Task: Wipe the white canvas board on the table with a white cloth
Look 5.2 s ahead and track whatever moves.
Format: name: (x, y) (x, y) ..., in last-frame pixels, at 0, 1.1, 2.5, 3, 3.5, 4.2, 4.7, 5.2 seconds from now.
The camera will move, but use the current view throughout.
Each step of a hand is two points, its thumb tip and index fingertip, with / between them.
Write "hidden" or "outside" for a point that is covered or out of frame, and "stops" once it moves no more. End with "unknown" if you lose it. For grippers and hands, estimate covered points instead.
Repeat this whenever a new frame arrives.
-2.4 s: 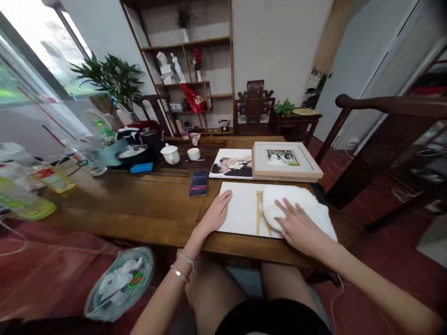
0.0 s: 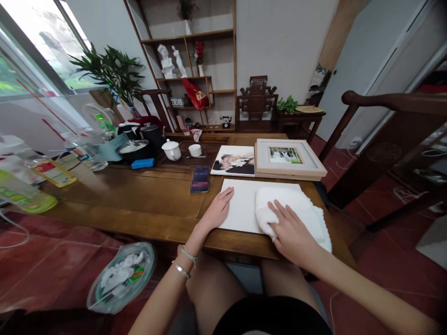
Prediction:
white cloth: (291, 215) (268, 210) (261, 226) (260, 214) (260, 197) (274, 188) (243, 186) (300, 197)
right hand: (276, 237)/(269, 229) (259, 233)/(248, 222) (240, 255)/(236, 241) (240, 235)/(236, 224) (252, 206)/(245, 204) (267, 184)/(261, 184) (232, 184)/(233, 186) (289, 194)/(286, 194)

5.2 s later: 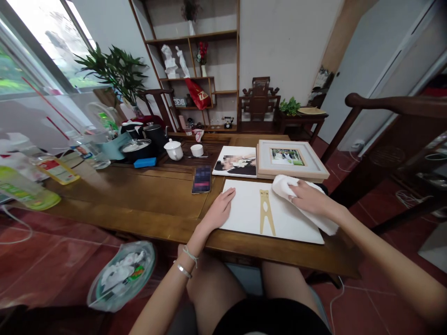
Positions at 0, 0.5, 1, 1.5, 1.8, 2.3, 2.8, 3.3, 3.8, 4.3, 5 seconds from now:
white cloth: (302, 199) (302, 213) (304, 217) (295, 196) (306, 224) (297, 197) (303, 221) (302, 214) (297, 198) (312, 233) (285, 228)
right hand: (291, 196)/(288, 195) (311, 234)/(297, 231) (304, 238)/(286, 228) (278, 204)/(274, 199) (300, 241)/(284, 234) (286, 204)/(280, 198) (305, 245)/(288, 240) (293, 230)/(280, 223) (289, 210)/(279, 205) (309, 255)/(288, 247) (283, 255)/(267, 249)

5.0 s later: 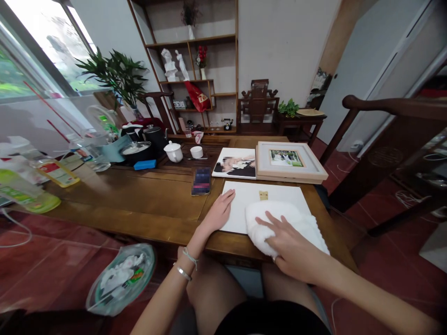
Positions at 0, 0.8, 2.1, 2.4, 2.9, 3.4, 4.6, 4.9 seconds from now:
white cloth: (284, 229) (270, 228) (246, 188) (263, 190) (247, 188) (287, 196) (270, 200) (262, 229)
right hand: (283, 256)/(266, 251) (260, 255)/(248, 244) (236, 188)/(234, 189) (251, 189)/(250, 189) (236, 187)/(234, 189) (276, 195)/(273, 195) (263, 213)/(253, 206) (246, 251)/(235, 240)

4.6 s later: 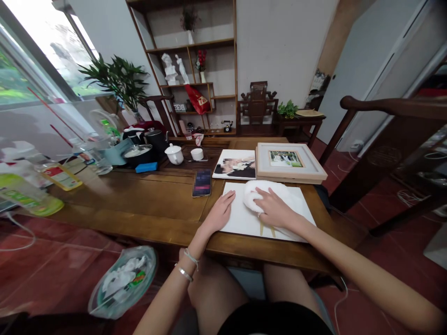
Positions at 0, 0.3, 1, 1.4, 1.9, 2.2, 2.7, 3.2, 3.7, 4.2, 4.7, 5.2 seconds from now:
white cloth: (270, 200) (263, 229) (264, 235) (263, 198) (264, 210) (247, 192) (299, 209) (295, 201) (302, 207) (309, 225) (306, 220) (304, 215)
right hand: (263, 213)/(253, 206) (247, 251)/(236, 240) (249, 266)/(241, 256) (252, 216)/(244, 206) (256, 210)/(252, 207) (240, 190)/(235, 190) (299, 228)/(285, 219) (294, 213)/(283, 207) (304, 218)/(292, 216) (314, 245)/(293, 237) (304, 241)/(288, 235) (298, 232)/(286, 227)

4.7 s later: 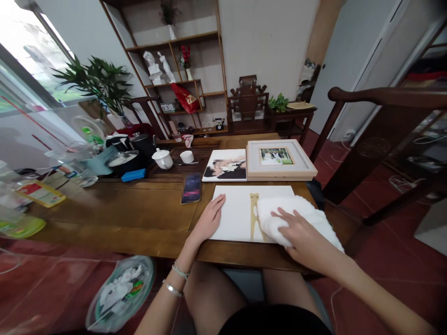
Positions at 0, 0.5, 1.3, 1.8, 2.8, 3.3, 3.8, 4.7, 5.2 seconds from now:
white cloth: (297, 222) (295, 217) (299, 225) (304, 240) (266, 203) (252, 204) (258, 211) (286, 196) (295, 215)
right hand: (295, 245)/(279, 239) (289, 235)/(277, 230) (294, 244)/(285, 241) (300, 261)/(280, 251) (248, 215)/(242, 206) (237, 217)/(232, 206) (257, 226)/(242, 217) (282, 202)/(276, 200) (292, 228)/(284, 225)

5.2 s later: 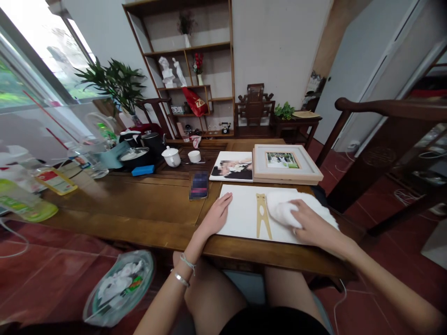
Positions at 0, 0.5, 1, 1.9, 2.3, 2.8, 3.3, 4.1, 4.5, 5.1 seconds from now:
white cloth: (301, 215) (290, 241) (272, 209) (266, 229) (259, 207) (261, 198) (263, 217) (271, 192) (306, 215) (289, 197)
right hand: (298, 227)/(289, 225) (284, 267)/(275, 264) (264, 231)/(257, 226) (254, 257)/(245, 246) (240, 229)/(235, 217) (246, 210)/(241, 200) (256, 234)/(244, 222) (264, 195)/(259, 193) (304, 223)/(293, 219) (286, 208)/(278, 206)

